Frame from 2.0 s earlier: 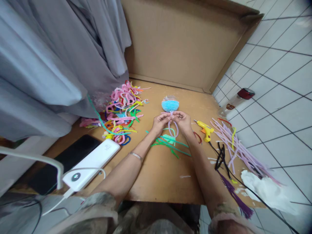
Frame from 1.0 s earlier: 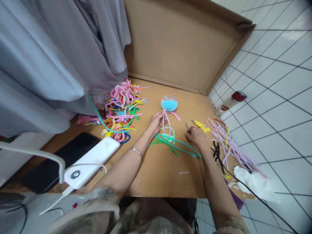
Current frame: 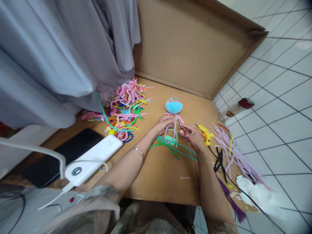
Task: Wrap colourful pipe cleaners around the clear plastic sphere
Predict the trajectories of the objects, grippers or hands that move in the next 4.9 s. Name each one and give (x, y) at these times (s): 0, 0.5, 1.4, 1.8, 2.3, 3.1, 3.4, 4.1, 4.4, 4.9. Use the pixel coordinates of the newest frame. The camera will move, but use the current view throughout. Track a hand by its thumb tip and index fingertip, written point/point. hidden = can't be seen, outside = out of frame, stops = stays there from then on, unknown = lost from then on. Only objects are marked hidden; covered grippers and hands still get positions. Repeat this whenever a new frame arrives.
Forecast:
lavender pipe cleaner loop: (171, 132) (171, 135) (167, 125) (166, 124) (167, 123) (172, 125) (173, 126) (172, 126) (170, 125) (174, 123)
clear plastic sphere wrapped with pipe cleaners: (174, 106) (174, 106) (174, 106) (174, 106) (173, 107) (180, 115) stops
red-handled scissors: (184, 131) (186, 132) (192, 131) (201, 137) stops
left hand: (178, 119)/(174, 123) (181, 125)/(177, 127) (171, 110)/(167, 115) (170, 110)/(166, 114) (168, 108)/(164, 113) (172, 115)/(169, 117) (173, 115)/(170, 117) (175, 114)/(171, 117) (171, 111)/(168, 115) (173, 112)/(170, 113)
right hand: (178, 132)/(178, 126) (178, 133)/(177, 129) (194, 135)/(193, 137) (185, 98)/(190, 99) (172, 101)/(176, 105) (176, 123)/(185, 111) (177, 122)/(186, 113) (176, 122)/(186, 111) (177, 121)/(187, 110) (191, 115)/(188, 114)

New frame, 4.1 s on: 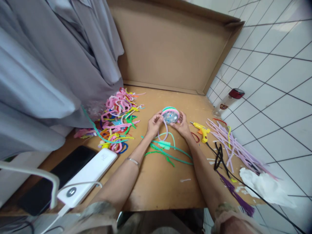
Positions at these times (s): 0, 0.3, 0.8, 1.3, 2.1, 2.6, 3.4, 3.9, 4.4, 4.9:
lavender pipe cleaner loop: (165, 129) (163, 129) (166, 126) (165, 123) (165, 121) (171, 124) (170, 123) (168, 120) stops
left hand: (165, 117)/(163, 120) (162, 115)/(160, 118) (163, 115)/(161, 117) (165, 117)/(162, 120) (158, 112)/(155, 116) (162, 118)/(160, 121) (162, 119)/(160, 121) (159, 116)/(157, 119) (158, 116)/(156, 118) unknown
right hand: (169, 124)/(178, 111) (170, 123)/(179, 110) (181, 115)/(179, 114) (165, 120)/(163, 122) (169, 122)/(170, 124) (181, 126)/(178, 127) (177, 123)/(177, 114) (175, 120)/(177, 120) stops

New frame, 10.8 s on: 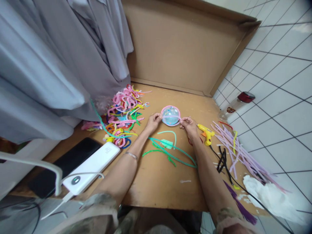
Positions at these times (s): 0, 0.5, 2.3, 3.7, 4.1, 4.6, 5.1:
lavender pipe cleaner loop: (171, 118) (171, 119) (171, 121) (178, 127) (179, 131) (177, 134) (177, 134)
left hand: (163, 116)/(160, 120) (161, 115)/(160, 119) (163, 112)/(160, 117) (168, 118)/(164, 123) (171, 121)/(166, 124) (170, 119)/(168, 122) (174, 124)/(172, 124)
right hand: (179, 121)/(181, 122) (179, 120)/(180, 121) (179, 120)/(178, 116) (178, 115)/(180, 112) (175, 118)/(174, 118) (170, 122)/(170, 123) (172, 120)/(172, 121)

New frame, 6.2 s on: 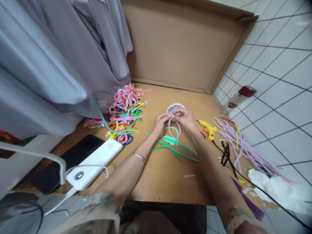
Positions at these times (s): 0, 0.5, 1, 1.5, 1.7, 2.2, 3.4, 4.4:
lavender pipe cleaner loop: (175, 128) (174, 129) (174, 129) (174, 130) (174, 131) (173, 132) (173, 136) (172, 140)
left hand: (172, 114)/(171, 117) (176, 116)/(173, 121) (176, 116)/(175, 121) (178, 117)/(175, 120) (178, 117)/(175, 120) (177, 118)/(175, 121) (180, 125)/(178, 126) (183, 130)/(178, 130)
right hand: (169, 116)/(172, 115) (174, 115)/(175, 117) (174, 114)/(177, 116) (174, 113)/(176, 116) (174, 114)/(176, 116) (194, 126)/(194, 126) (187, 133)/(182, 129) (182, 136)/(182, 133)

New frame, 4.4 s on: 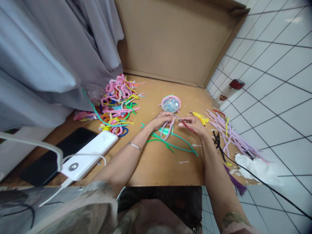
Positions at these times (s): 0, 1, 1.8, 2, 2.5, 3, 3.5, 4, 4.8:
lavender pipe cleaner loop: (167, 130) (169, 127) (174, 128) stops
left hand: (177, 119)/(173, 121) (178, 115)/(174, 118) (182, 118)/(178, 121) stops
right hand: (177, 126)/(177, 124) (185, 124)/(185, 125) (180, 116)/(181, 118) (181, 116)/(181, 118) (183, 115)/(182, 118) (183, 113)/(181, 117) (180, 114)/(180, 117) (180, 115)/(179, 118) (194, 114)/(195, 116)

